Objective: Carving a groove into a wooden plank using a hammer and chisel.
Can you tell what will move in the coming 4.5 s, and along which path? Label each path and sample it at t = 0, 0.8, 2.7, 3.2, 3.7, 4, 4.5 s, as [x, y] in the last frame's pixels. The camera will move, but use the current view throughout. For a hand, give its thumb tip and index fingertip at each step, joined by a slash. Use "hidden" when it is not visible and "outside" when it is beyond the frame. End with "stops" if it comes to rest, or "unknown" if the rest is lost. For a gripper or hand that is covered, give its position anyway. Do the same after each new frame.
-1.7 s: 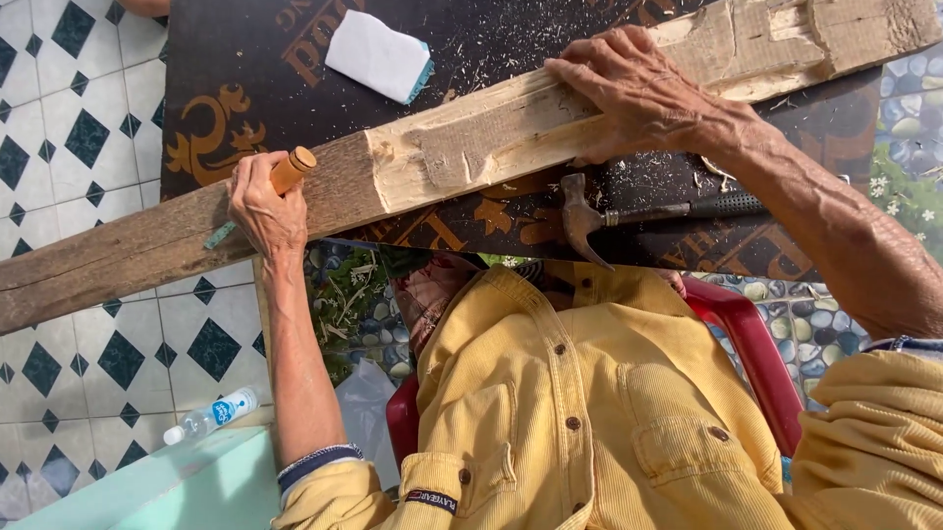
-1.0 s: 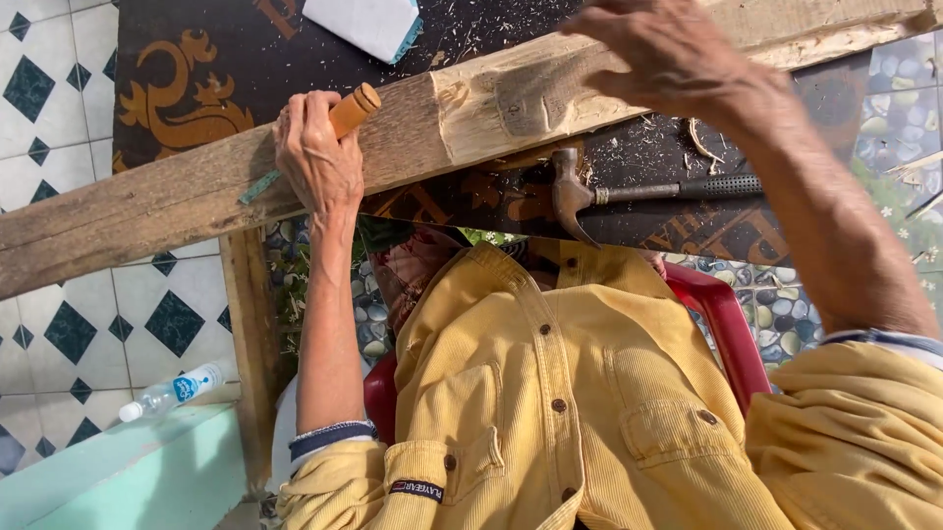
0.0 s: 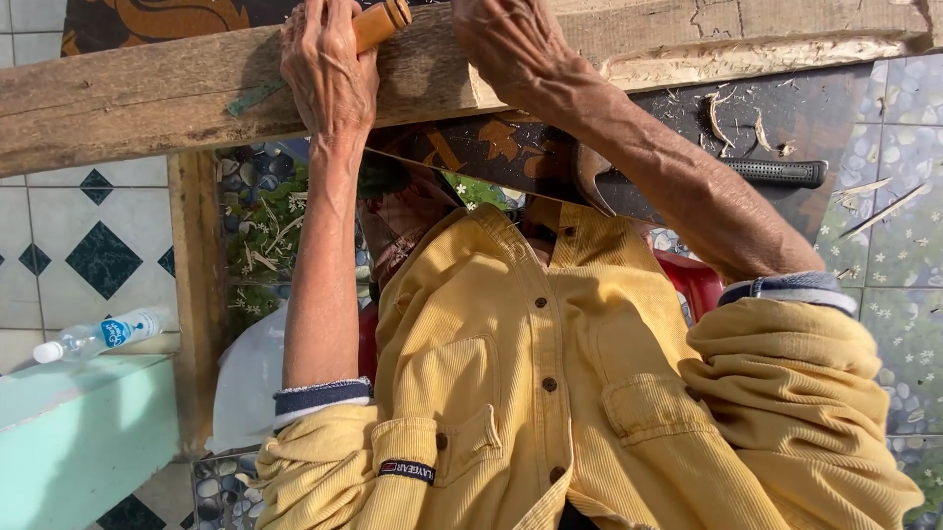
long carved wooden plank: [479, 62] [492, 58] stops

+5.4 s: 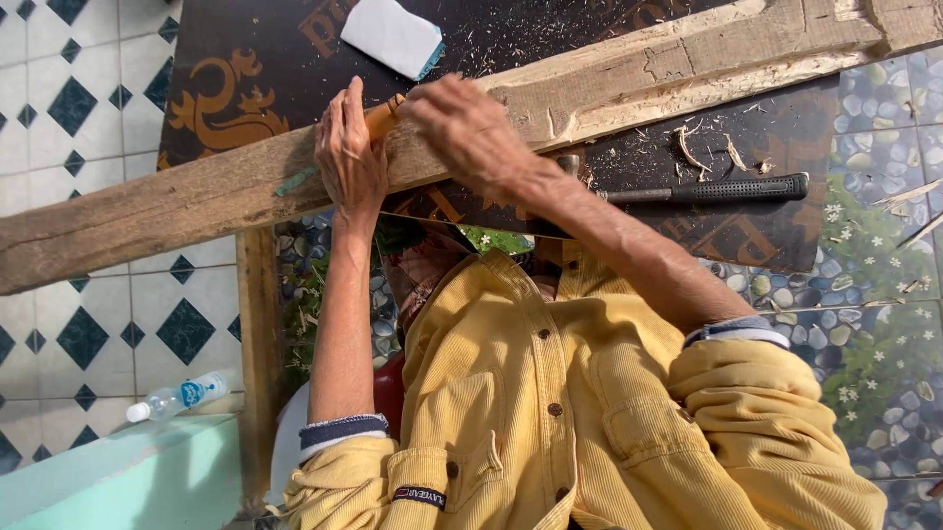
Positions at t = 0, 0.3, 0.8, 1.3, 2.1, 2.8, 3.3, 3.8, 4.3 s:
wooden-handled chisel: [354, 138] [366, 142] [519, 59] [572, 70] [581, 76] [559, 85] [577, 72] [579, 83] [571, 80]
long carved wooden plank: [460, 128] [473, 123] [474, 125] [480, 124] stops
left hand: [390, 131]/[353, 84] [385, 136]/[369, 98] [366, 111]/[333, 85] [372, 102]/[352, 105] [373, 104]/[356, 110] [366, 105]/[355, 111] stops
right hand: [428, 121]/[404, 107] [385, 124]/[377, 112] [540, 55]/[542, 56] [605, 56]/[596, 50] [598, 77]/[577, 67] [578, 95]/[553, 75] [583, 76]/[565, 59] [580, 94]/[571, 78] [577, 92]/[566, 74]

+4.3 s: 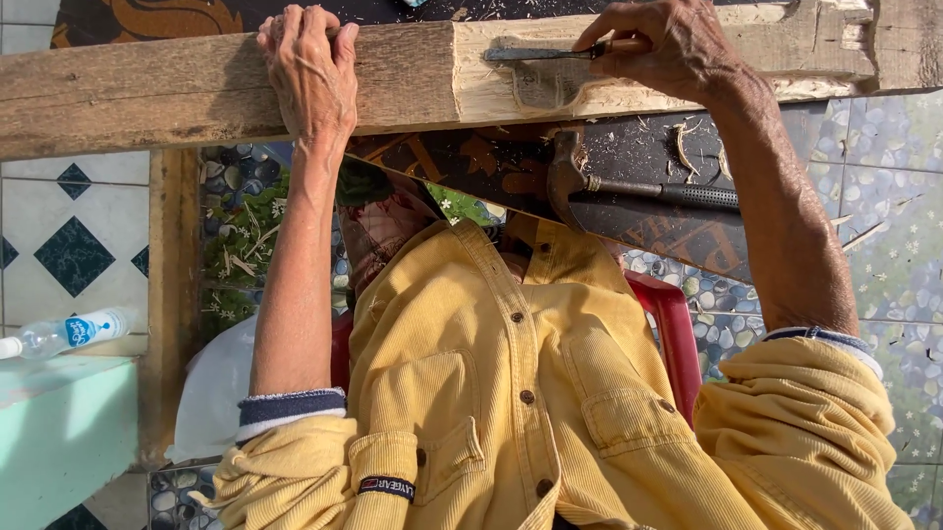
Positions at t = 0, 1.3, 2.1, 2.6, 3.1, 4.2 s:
wooden-handled chisel: [589, 52] [559, 131] [562, 115] [547, 124] [556, 89] [569, 136]
right hand: [593, 67]/[585, 43] [563, 138]/[548, 115] [571, 122]/[557, 105] [549, 128]/[537, 106] [552, 92]/[543, 77] [548, 141]/[541, 119]

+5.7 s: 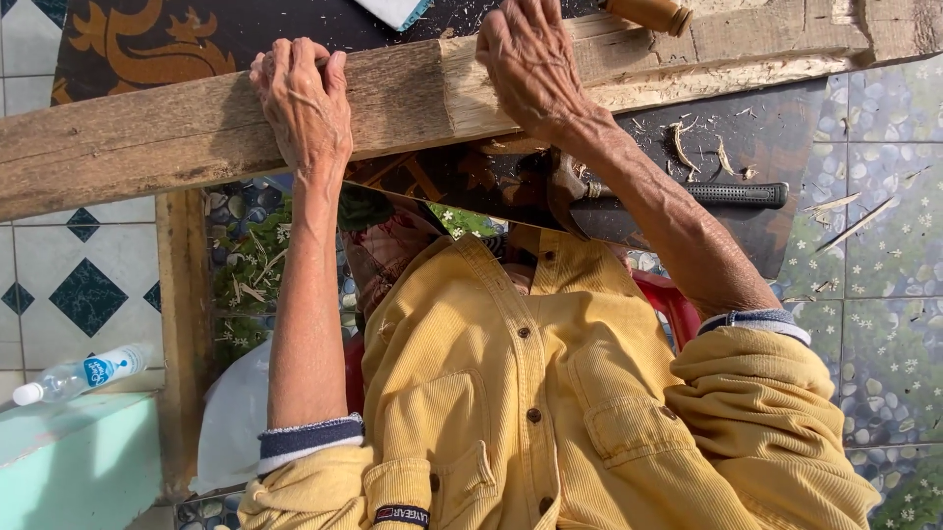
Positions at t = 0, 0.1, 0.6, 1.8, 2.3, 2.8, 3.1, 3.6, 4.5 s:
wooden-handled chisel: [622, 4] [622, 4] hidden outside [649, 77] outside outside outside hidden
white and teal sanding pad: [393, 10] [393, 10] [393, 10] [393, 10] [393, 10] [393, 10] outside [544, 38] [497, 52]
right hand: [487, 54]/[492, 45] [490, 24]/outside [540, 36]/[514, 57] outside [634, 81]/[634, 63] outside [350, 7]/outside [540, 26]/outside [497, 37]/outside

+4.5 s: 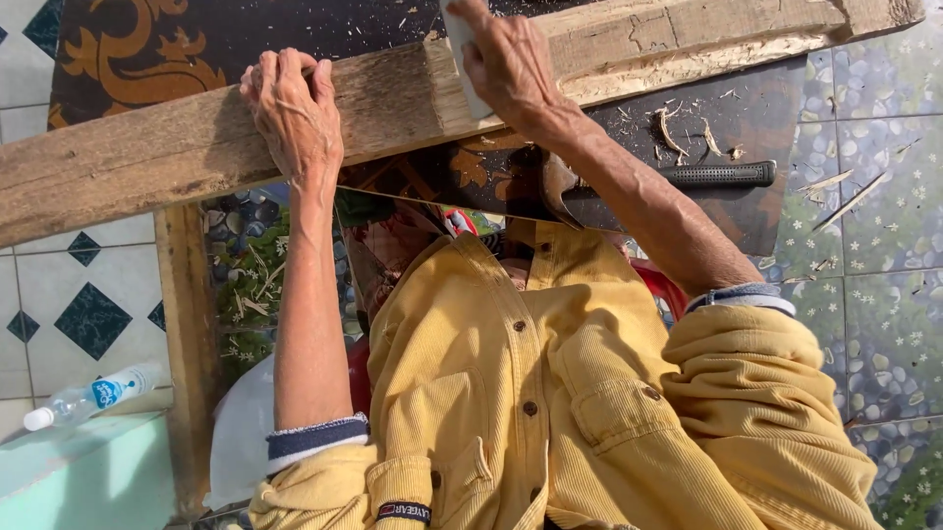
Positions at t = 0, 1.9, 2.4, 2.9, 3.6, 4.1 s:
white and teal sanding pad: [471, 52] hidden hidden hidden [449, 45] [442, 55]
left hand: [322, 61]/[310, 80] [324, 61]/[315, 80] [323, 59]/[312, 76] [324, 57]/[313, 76] [312, 61]/[311, 81] [322, 58]/[309, 47]

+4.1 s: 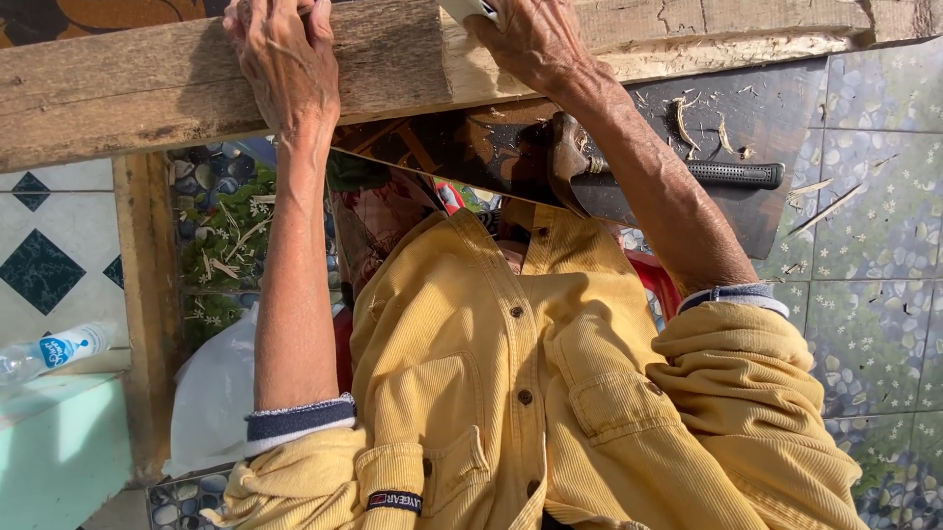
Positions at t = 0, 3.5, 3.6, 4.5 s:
white and teal sanding pad: [467, 7] hidden [492, 7] outside
left hand: outside [322, 4]/outside [324, 2]/outside [319, 0]/[308, 24]

